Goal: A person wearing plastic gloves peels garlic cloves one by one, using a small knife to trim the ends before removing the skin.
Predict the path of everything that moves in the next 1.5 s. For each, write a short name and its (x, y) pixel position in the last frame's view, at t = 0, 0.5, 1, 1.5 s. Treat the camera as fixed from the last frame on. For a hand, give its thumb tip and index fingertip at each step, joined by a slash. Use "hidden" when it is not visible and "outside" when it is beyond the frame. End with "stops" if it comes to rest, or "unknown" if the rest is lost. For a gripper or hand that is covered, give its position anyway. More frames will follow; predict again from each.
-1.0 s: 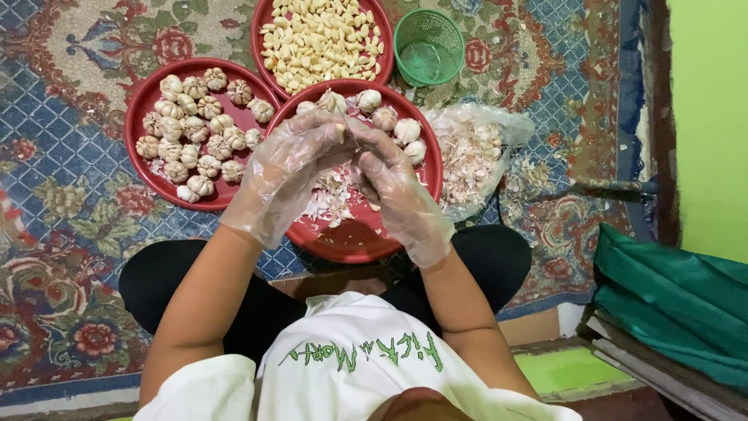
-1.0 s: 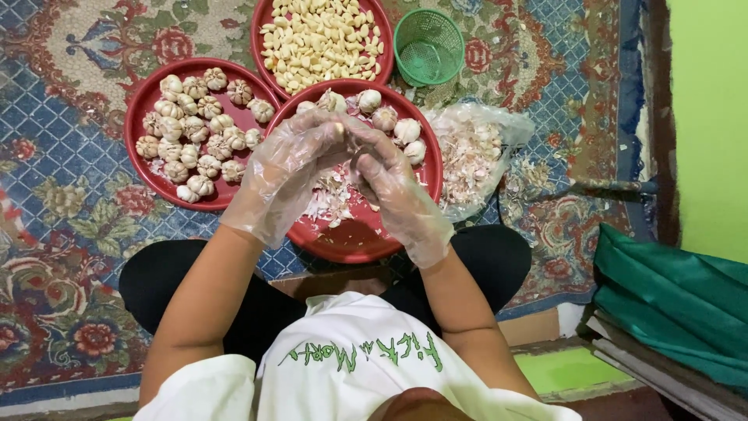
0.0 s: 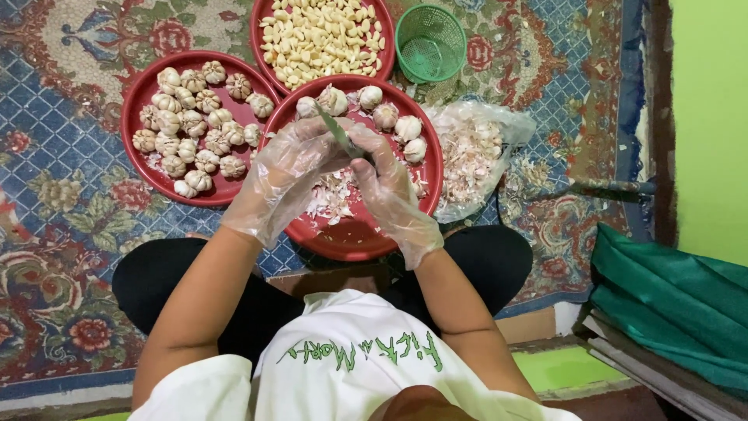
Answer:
left hand: (332, 156)/(343, 117) (342, 155)/(352, 121) (342, 149)/(347, 120) (350, 144)/(340, 117)

